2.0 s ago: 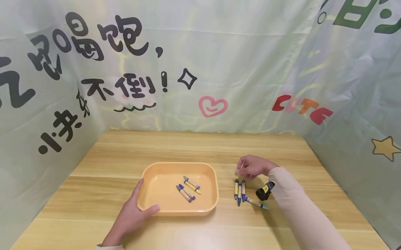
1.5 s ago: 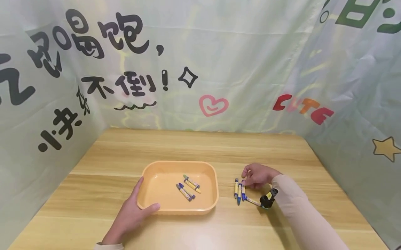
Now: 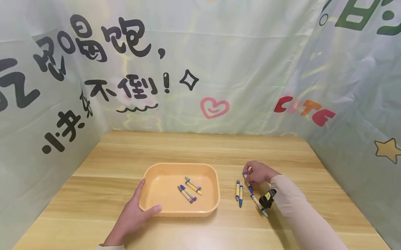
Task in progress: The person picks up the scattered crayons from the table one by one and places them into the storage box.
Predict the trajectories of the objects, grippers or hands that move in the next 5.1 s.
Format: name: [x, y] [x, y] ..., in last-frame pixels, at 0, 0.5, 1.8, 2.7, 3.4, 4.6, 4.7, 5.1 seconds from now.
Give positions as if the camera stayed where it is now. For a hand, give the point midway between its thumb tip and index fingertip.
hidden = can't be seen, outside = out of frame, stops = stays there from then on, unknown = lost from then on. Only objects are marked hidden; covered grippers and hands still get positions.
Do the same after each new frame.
indigo crayon with yellow wrapper: [248, 183] [246, 176] [225, 168] [203, 174] [199, 185] stops
right hand: [249, 179] [245, 170] [222, 163] [200, 170] [199, 182] [209, 168] [215, 168] [237, 174]

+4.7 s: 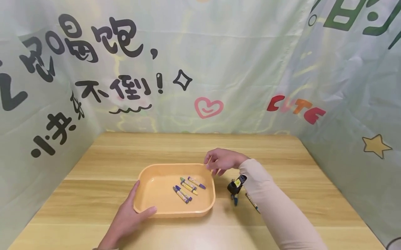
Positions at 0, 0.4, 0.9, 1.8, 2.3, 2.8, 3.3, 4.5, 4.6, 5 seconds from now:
blue crayon with yellow wrapper: [236, 199] [236, 199] [236, 194] [237, 186] [237, 180] [227, 173] [213, 171] [190, 185] [189, 186] [185, 191]
right hand: [209, 167] [231, 173] [239, 186] [240, 183] [238, 175] [226, 167] [211, 165] [186, 182] [186, 184] [184, 187]

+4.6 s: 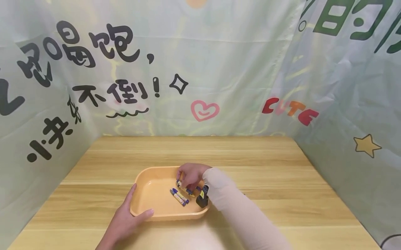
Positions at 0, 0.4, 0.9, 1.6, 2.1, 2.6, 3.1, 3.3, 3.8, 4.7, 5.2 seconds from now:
gray crayon with yellow wrapper: [228, 188] [228, 188] [228, 188] [228, 188] [228, 188] [228, 192] [228, 191] [225, 188] [221, 179] [203, 173] [192, 181]
right hand: [183, 186] [180, 189] [184, 179] [212, 169] [227, 177] [229, 182] [230, 181] [228, 178] [222, 169] [197, 166] [187, 174]

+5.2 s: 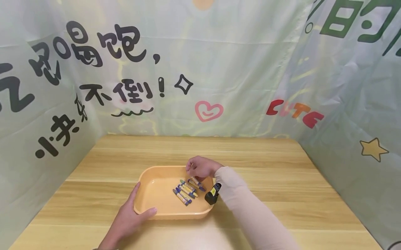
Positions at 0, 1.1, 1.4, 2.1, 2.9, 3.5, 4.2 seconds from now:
gray crayon with yellow wrapper: [195, 181] [178, 200] [163, 205] stops
light teal crayon with yellow wrapper: [255, 208] [255, 208] [255, 208] [254, 207] [254, 206] [249, 200] [233, 181]
right hand: [190, 174] [176, 191] [177, 188] [209, 169] [247, 192] [246, 190] [228, 173]

